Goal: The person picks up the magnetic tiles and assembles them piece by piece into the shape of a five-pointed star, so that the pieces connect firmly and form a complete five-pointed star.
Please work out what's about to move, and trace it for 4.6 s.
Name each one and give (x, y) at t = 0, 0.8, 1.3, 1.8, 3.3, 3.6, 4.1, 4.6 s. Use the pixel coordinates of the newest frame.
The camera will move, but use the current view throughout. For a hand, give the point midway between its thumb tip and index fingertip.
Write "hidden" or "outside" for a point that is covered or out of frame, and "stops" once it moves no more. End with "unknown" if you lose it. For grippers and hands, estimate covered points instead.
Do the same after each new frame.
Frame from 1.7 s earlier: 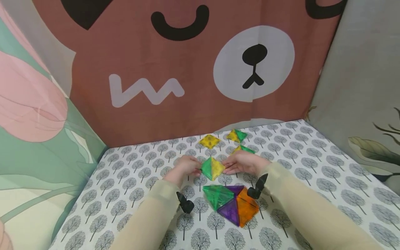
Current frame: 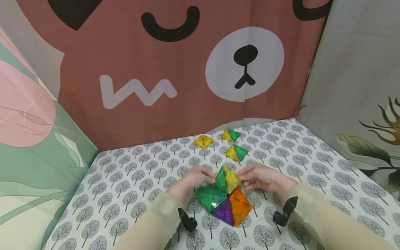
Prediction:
green and yellow magnetic tile pair: (227, 179) (225, 181) (225, 181) (224, 181) (210, 186) (209, 188) stops
left hand: (217, 180) (217, 182) (217, 183) (216, 183) (202, 188) (203, 194) (198, 192) (190, 166)
right hand: (240, 179) (237, 182) (235, 182) (250, 189) (254, 170) (252, 168) (252, 164) (250, 147)

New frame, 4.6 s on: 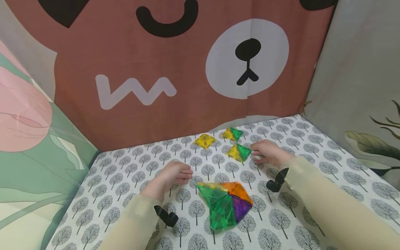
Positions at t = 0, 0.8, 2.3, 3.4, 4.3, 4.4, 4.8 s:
yellow and green magnetic tile pair: (239, 153) (218, 161) (223, 170) (226, 178) stops
left hand: (192, 167) (202, 157) (213, 169) (218, 179) stops
right hand: (253, 146) (229, 154) (236, 166) (237, 176) (236, 178) (239, 178) (256, 191)

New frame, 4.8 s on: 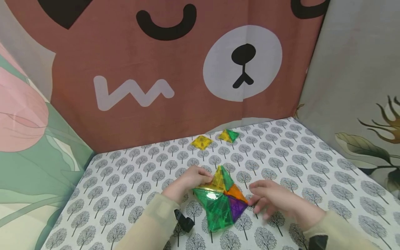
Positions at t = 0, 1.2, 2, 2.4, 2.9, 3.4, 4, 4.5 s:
yellow and green magnetic tile pair: (221, 179) (210, 181) (205, 188) stops
all-yellow magnetic tile pair: (201, 142) (201, 142) (201, 142) (201, 142) (201, 142) (201, 142) (207, 159) (211, 167)
left hand: (215, 179) (202, 188) (195, 199) (180, 169) (187, 144) (191, 140) (198, 157) (202, 167)
right hand: (252, 190) (256, 175) (247, 169) (240, 155) (222, 135) (218, 133) (222, 151) (223, 163)

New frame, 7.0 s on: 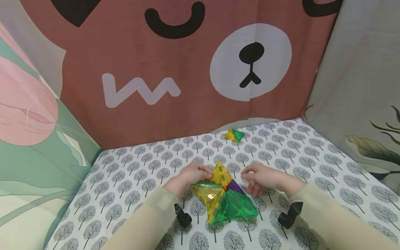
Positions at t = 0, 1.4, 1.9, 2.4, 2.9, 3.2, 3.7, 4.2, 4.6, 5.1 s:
multicolored magnetic tile star base: (227, 202) (226, 194) stops
all-yellow magnetic tile pair: (220, 176) (210, 179) (207, 184) stops
yellow and green magnetic tile pair: (234, 135) (234, 135) (234, 135) (234, 135) (233, 135) (225, 139) (214, 152) (215, 154) (215, 155) (215, 159)
left hand: (214, 175) (202, 185) (200, 193) (194, 180) (192, 157) (198, 152) (202, 151) (201, 148) (203, 150) (206, 157)
right hand: (243, 177) (264, 180) (261, 174) (257, 148) (243, 140) (236, 145) (227, 154) (233, 146) (231, 149) (229, 157)

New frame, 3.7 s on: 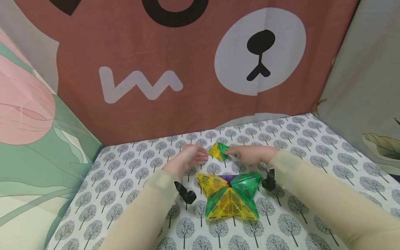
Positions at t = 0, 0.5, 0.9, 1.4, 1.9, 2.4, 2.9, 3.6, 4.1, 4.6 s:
yellow and green magnetic tile pair: (218, 151) (220, 152) (220, 154) (220, 159) (220, 160) (223, 164) (225, 168) (226, 169) stops
left hand: (206, 150) (204, 146) (207, 148) (210, 155) (211, 157) (213, 161) (214, 167) (217, 172) stops
right hand: (233, 153) (238, 145) (237, 147) (234, 156) (235, 157) (237, 161) (239, 166) stops

